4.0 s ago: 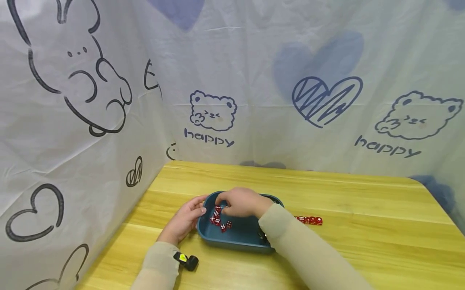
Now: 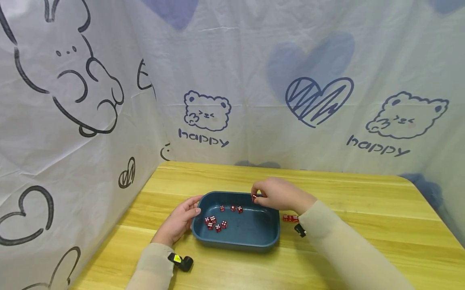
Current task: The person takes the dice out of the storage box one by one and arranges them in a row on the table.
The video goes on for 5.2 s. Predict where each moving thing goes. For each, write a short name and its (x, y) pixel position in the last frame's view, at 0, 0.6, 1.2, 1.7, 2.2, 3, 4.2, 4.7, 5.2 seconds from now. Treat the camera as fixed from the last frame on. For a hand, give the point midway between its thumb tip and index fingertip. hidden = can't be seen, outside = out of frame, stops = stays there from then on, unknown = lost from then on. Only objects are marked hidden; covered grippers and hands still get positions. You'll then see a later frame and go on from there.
red die with white dots: (254, 197) (275, 203) (299, 210) (315, 213) (319, 216) (318, 219) hidden hidden hidden
right hand: (251, 197) (270, 202) (293, 208) (306, 210) (310, 214) (309, 216) (279, 204) (266, 203) (252, 202)

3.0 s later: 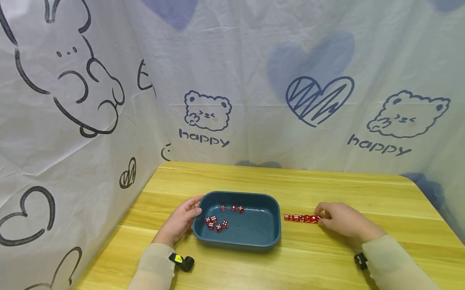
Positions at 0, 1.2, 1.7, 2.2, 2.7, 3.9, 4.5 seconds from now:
right hand: (310, 215) (280, 204) (266, 202) (253, 201) (237, 204) (224, 221) (227, 224)

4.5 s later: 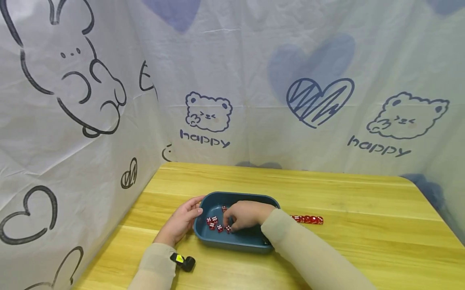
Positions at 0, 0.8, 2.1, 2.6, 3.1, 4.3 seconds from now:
red die with white dots: (228, 228) (227, 222) (266, 205) (288, 206) (306, 212) (330, 220)
right hand: (228, 225) (226, 219) (262, 203) (284, 204) (301, 208) (322, 217)

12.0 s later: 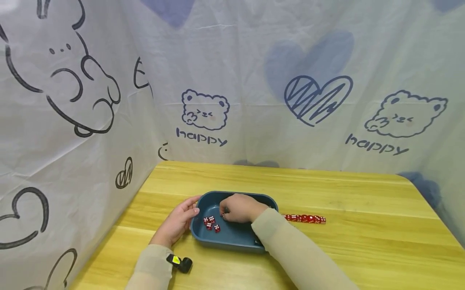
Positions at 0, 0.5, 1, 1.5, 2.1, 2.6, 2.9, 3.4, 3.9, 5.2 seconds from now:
red die with white dots: (224, 215) (221, 214) (219, 212) (220, 207) (229, 201) (248, 201) (258, 202) (279, 205) (301, 209) (327, 220)
right hand: (221, 213) (219, 211) (216, 209) (218, 206) (227, 199) (244, 199) (254, 201) (274, 202) (295, 206) (319, 217)

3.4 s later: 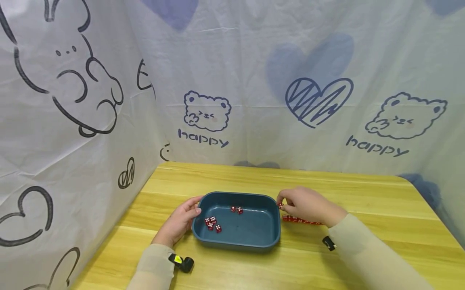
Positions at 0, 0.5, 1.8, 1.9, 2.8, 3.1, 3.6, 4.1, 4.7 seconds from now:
red die with white dots: (280, 205) (302, 210) (328, 221) (328, 221) hidden hidden hidden hidden hidden
right hand: (275, 203) (296, 207) (320, 218) (320, 218) (313, 213) (305, 210) (292, 209) (276, 205) (257, 201)

